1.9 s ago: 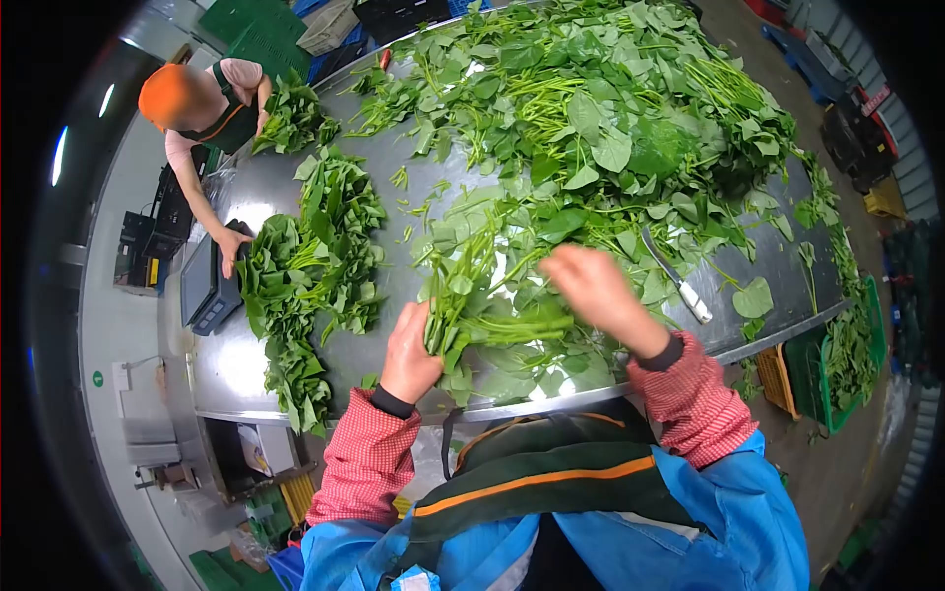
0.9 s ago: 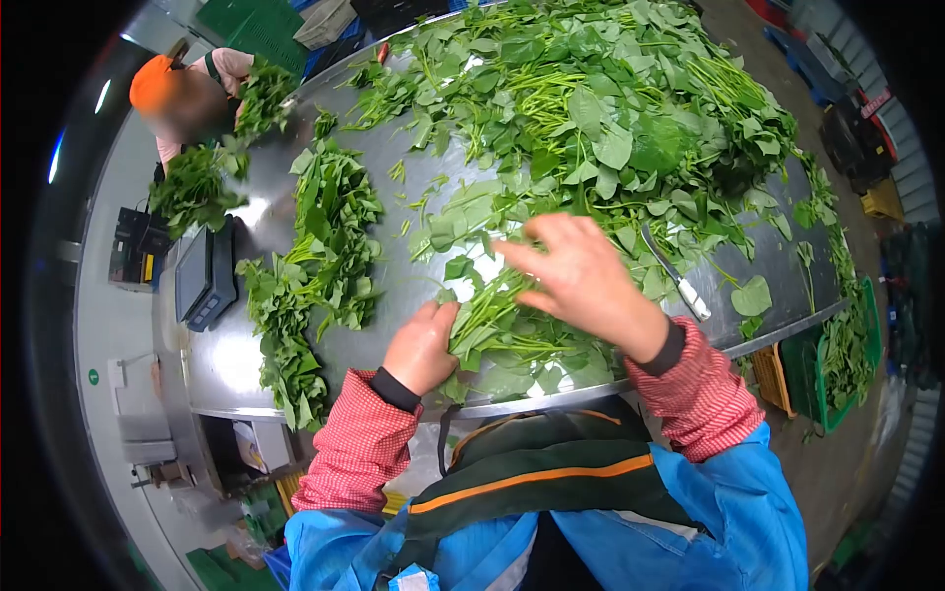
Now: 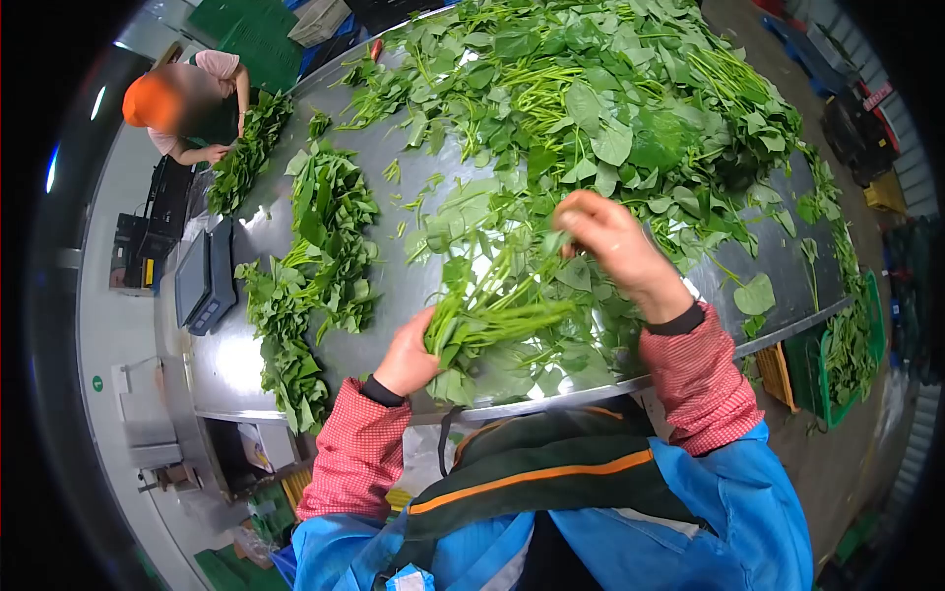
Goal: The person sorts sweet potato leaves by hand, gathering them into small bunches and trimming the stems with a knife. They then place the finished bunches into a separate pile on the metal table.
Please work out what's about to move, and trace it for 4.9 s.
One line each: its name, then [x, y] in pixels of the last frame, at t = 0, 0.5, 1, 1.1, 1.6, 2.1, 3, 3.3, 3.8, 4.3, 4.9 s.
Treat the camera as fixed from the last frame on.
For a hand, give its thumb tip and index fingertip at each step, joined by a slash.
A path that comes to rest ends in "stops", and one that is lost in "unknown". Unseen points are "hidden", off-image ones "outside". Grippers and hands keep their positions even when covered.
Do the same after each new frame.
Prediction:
bunch of sweet potato leaves: [475, 318] [432, 317] [467, 324] [457, 328] [472, 314] [501, 315] [563, 297] [552, 317] [530, 212] [441, 320] [458, 332]
left hand: [460, 350]/[455, 309] [429, 351]/[431, 316] [454, 366]/[459, 323] [446, 366]/[450, 327] [460, 353]/[465, 315] [481, 355]/[485, 302] [458, 378]/[474, 345] [463, 374]/[476, 339] [456, 363]/[443, 340] [434, 333]/[468, 329] [468, 364]/[493, 360]
right hand: [556, 220]/[546, 221] [686, 159]/[672, 163] [505, 262]/[513, 250] [542, 205]/[529, 207] [526, 300]/[506, 246] [516, 224]/[509, 231] [528, 220]/[539, 220] [490, 274]/[504, 240] [546, 144]/[559, 148] [468, 401]/[440, 353] [489, 411]/[480, 366]

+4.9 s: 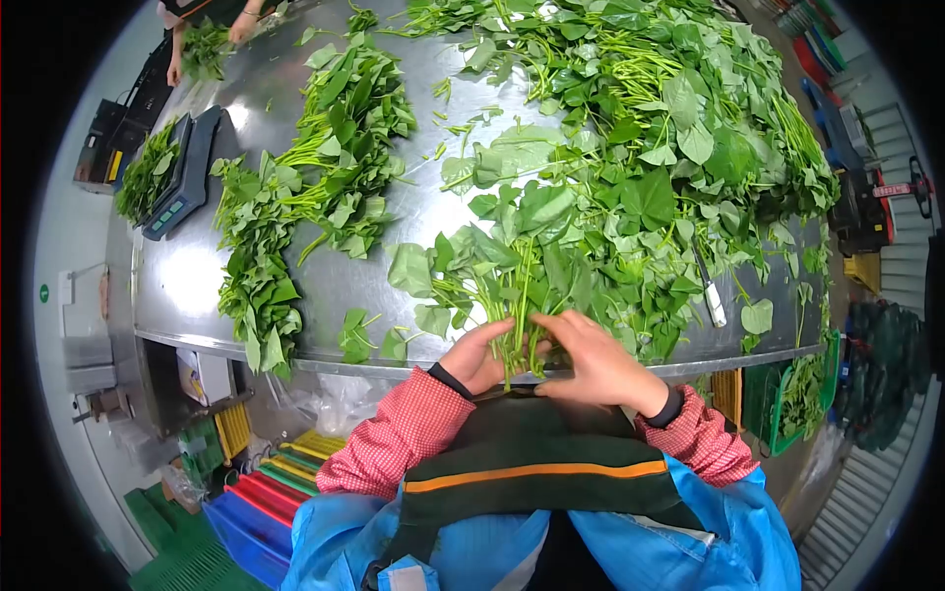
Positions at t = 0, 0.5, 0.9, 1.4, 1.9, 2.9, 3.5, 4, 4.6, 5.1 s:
bunch of sweet potato leaves: [514, 281] [511, 287] [509, 279] [473, 260] [484, 261] [492, 237] [368, 264] [376, 239] [395, 238] [395, 238]
left hand: [513, 320]/[537, 320] [516, 322]/[530, 317] [522, 314]/[532, 310] [488, 289]/[506, 291] [511, 289]/[520, 294] [432, 243]/[434, 206] [317, 300]/[281, 268] [375, 324]/[367, 299] [626, 285]/[623, 271] [678, 278]/[672, 266]
right hand: [543, 378]/[543, 325] [536, 335]/[549, 333] [536, 344]/[543, 339] [622, 284]/[615, 298] [651, 283]/[660, 284] [596, 255]/[607, 149] [364, 270]/[336, 237] [313, 262]/[313, 218] [777, 125]/[816, 109] [789, 120]/[813, 125]

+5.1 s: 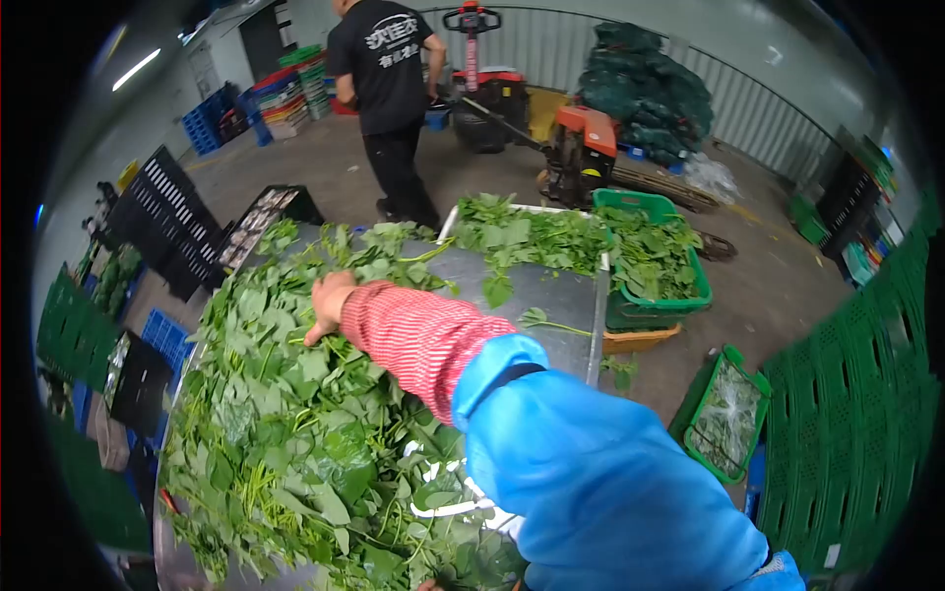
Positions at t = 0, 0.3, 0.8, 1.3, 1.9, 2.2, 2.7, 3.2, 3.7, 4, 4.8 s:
bunch of sweet potato leaves: [303, 318] [312, 320] [310, 316] [308, 312] [313, 319] [312, 327] [353, 302] [346, 312] [333, 327] [422, 289] [429, 585]
right hand: [311, 348]/[326, 282] [323, 321]/[336, 290] unknown

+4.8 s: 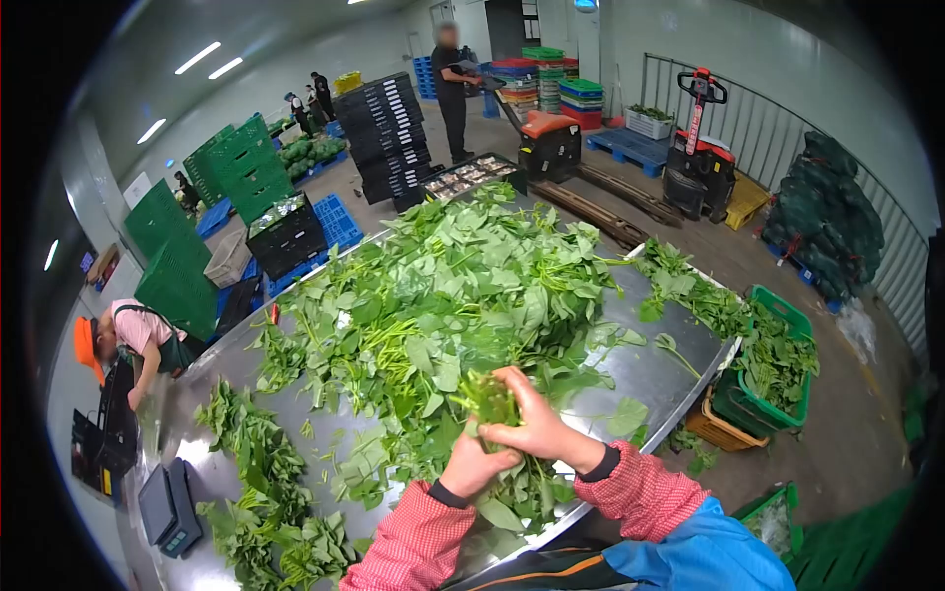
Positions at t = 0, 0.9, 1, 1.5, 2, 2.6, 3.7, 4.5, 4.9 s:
bunch of sweet potato leaves: [502, 436] [362, 518] [386, 522] [434, 507] [448, 511] [380, 477] [410, 499] [411, 474] [384, 488]
white-handled knife: hidden [548, 445] [550, 444] [498, 467] [468, 469] [497, 447] [549, 444] stops
left hand: [524, 457]/[504, 405] [370, 510]/[371, 497] [396, 516]/[397, 502] [445, 501]/[449, 490] [460, 503]/[468, 491] [425, 485]/[415, 464] [378, 454]/[398, 451] [427, 516]/[370, 477] [365, 516]/[326, 481]
right hand: [482, 429]/[488, 377] [551, 442]/[559, 428] [554, 455]/[560, 441] [505, 484]/[499, 469] [482, 476]/[489, 469] [507, 459]/[510, 455] [432, 517]/[419, 480] [434, 510]/[420, 499] [444, 528]/[444, 522]

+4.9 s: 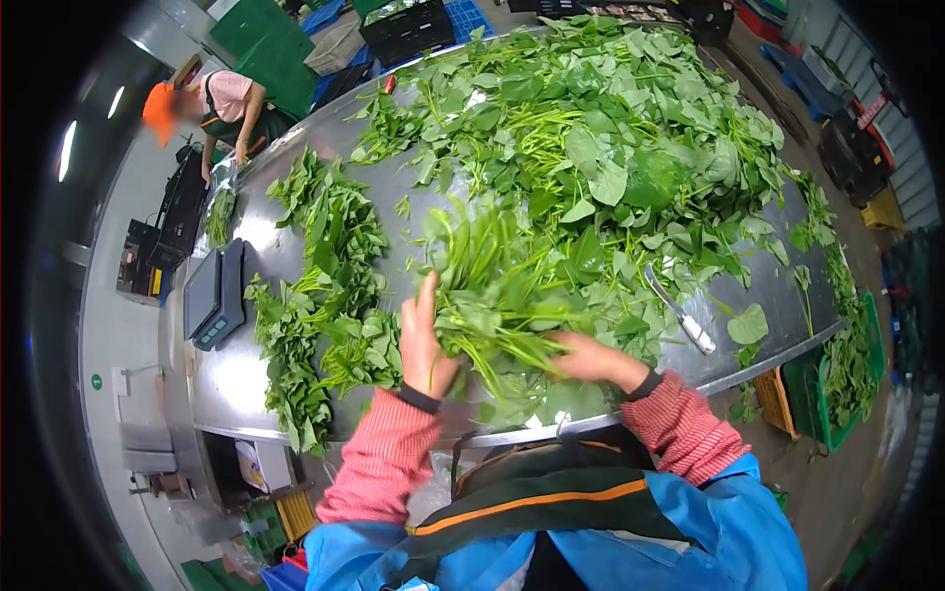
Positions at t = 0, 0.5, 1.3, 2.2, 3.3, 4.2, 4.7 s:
bunch of sweet potato leaves: [495, 295] [473, 313] [470, 326] [402, 340] [449, 341] [456, 311] [451, 311]
left hand: [458, 327]/[429, 270] [421, 343]/[424, 285] [448, 354]/[428, 313] [404, 369]/[388, 331] [438, 387]/[426, 348] [432, 339]/[410, 290] [429, 342]/[406, 296]
right hand: [542, 366]/[539, 358] [569, 293]/[566, 282] [564, 281]/[571, 229] [688, 198]/[667, 191] [538, 306]/[522, 295] [546, 308]/[541, 297] [542, 331]/[555, 302]

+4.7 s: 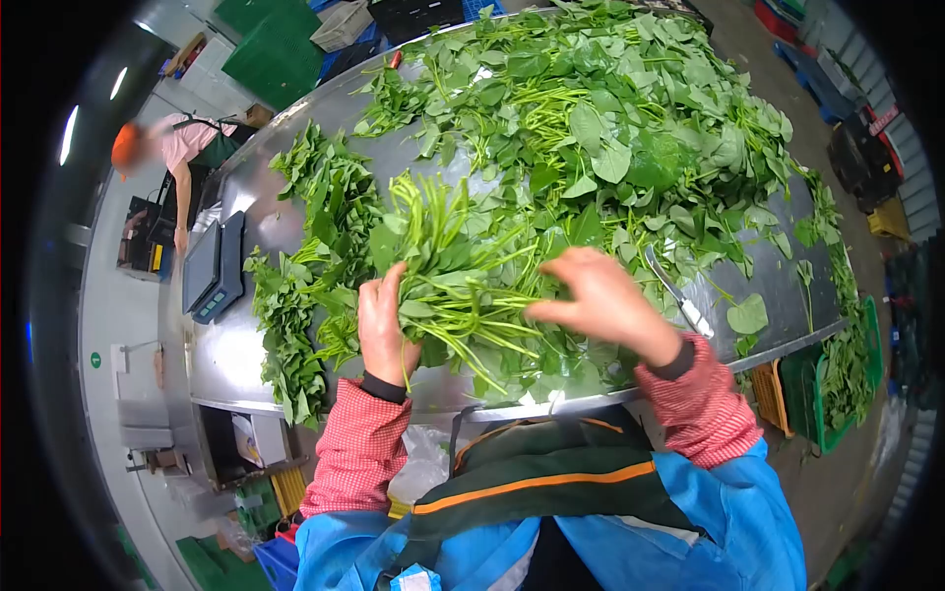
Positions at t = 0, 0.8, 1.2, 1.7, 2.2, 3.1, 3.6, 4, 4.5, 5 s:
bunch of sweet potato leaves: [446, 281] [473, 280] [474, 282] [481, 283] [488, 284] [496, 282] [493, 282] [477, 293] [475, 306] hidden
left hand: [422, 312]/[401, 263] [417, 323]/[444, 272] [406, 323]/[430, 278] [417, 322]/[447, 274] [428, 319]/[459, 275] [441, 315]/[471, 284] [436, 310]/[463, 281] [429, 316]/[448, 289] [459, 330]/[448, 283] unknown
right hand: [537, 303]/[552, 275] [512, 285]/[533, 268] [580, 227]/[582, 222] [567, 235]/[584, 223] [532, 277]/[535, 267] [560, 254]/[566, 259] [531, 300]/[533, 273] [559, 265]/[557, 270] [626, 192]/[626, 214] [574, 235]/[573, 257]

